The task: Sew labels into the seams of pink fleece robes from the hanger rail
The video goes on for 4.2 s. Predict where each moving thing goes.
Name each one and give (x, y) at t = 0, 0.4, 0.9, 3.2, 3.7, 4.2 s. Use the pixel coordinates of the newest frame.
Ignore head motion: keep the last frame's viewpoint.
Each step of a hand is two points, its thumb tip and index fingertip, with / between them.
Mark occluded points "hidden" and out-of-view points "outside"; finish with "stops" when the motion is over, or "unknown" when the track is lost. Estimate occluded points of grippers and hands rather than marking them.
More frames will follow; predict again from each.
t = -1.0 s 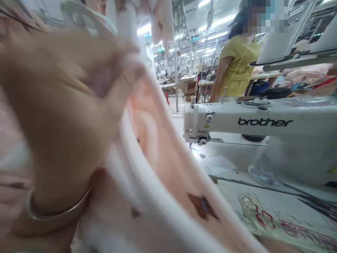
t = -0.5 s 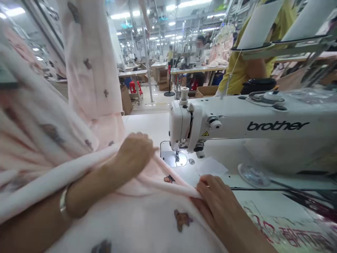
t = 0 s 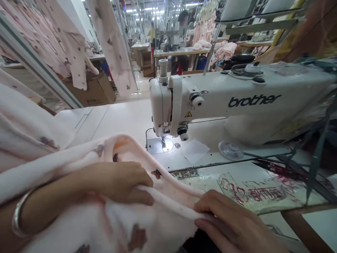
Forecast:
pink fleece robe with bear print: (111, 214) (109, 210) (120, 216) hidden (117, 186) (115, 186)
left hand: (152, 192)/(140, 193) (178, 188)/(176, 178) (188, 190)/(177, 187) unknown

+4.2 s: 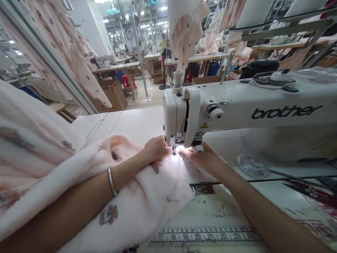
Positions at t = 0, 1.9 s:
pink fleece robe with bear print: (124, 197) (101, 219)
left hand: (170, 151)/(165, 155) (153, 149)/(155, 160)
right hand: (188, 146)/(188, 151) (161, 195)/(151, 177)

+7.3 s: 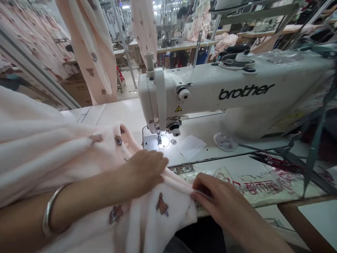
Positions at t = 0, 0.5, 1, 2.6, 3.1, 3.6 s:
pink fleece robe with bear print: (113, 207) (110, 199) (115, 198) (112, 179) (111, 184) (111, 181)
left hand: (166, 177)/(162, 172) (176, 176)/(175, 170) (175, 172)/(171, 174) (157, 141)/(159, 139) (155, 140)/(149, 142) (155, 139)/(150, 141)
right hand: (198, 191)/(199, 195) (183, 173)/(188, 173) (186, 172)/(190, 172) unknown

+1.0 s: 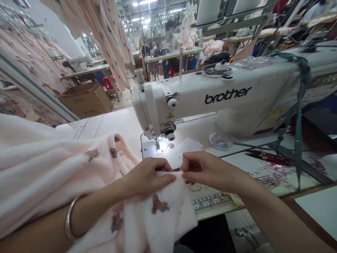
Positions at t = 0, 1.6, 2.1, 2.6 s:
pink fleece robe with bear print: (116, 207) (112, 189) (112, 194) (112, 191)
left hand: (174, 175)/(171, 178) (155, 147)/(157, 145) (153, 145)/(148, 148) (152, 145)/(148, 147)

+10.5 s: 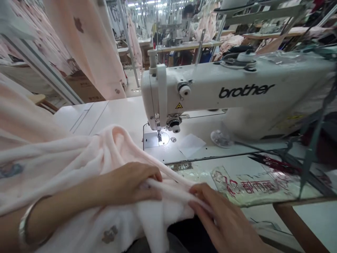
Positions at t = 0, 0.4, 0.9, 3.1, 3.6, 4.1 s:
pink fleece robe with bear print: (100, 169) (104, 176) (113, 200) (115, 173) stops
left hand: (160, 194)/(157, 188) (183, 189)/(181, 177) (177, 182)/(173, 181) (157, 138)/(147, 137) (156, 136)/(148, 136) (155, 136)/(152, 138)
right hand: (197, 200)/(194, 202) (200, 184)/(201, 189) (184, 176)/(189, 177) unknown

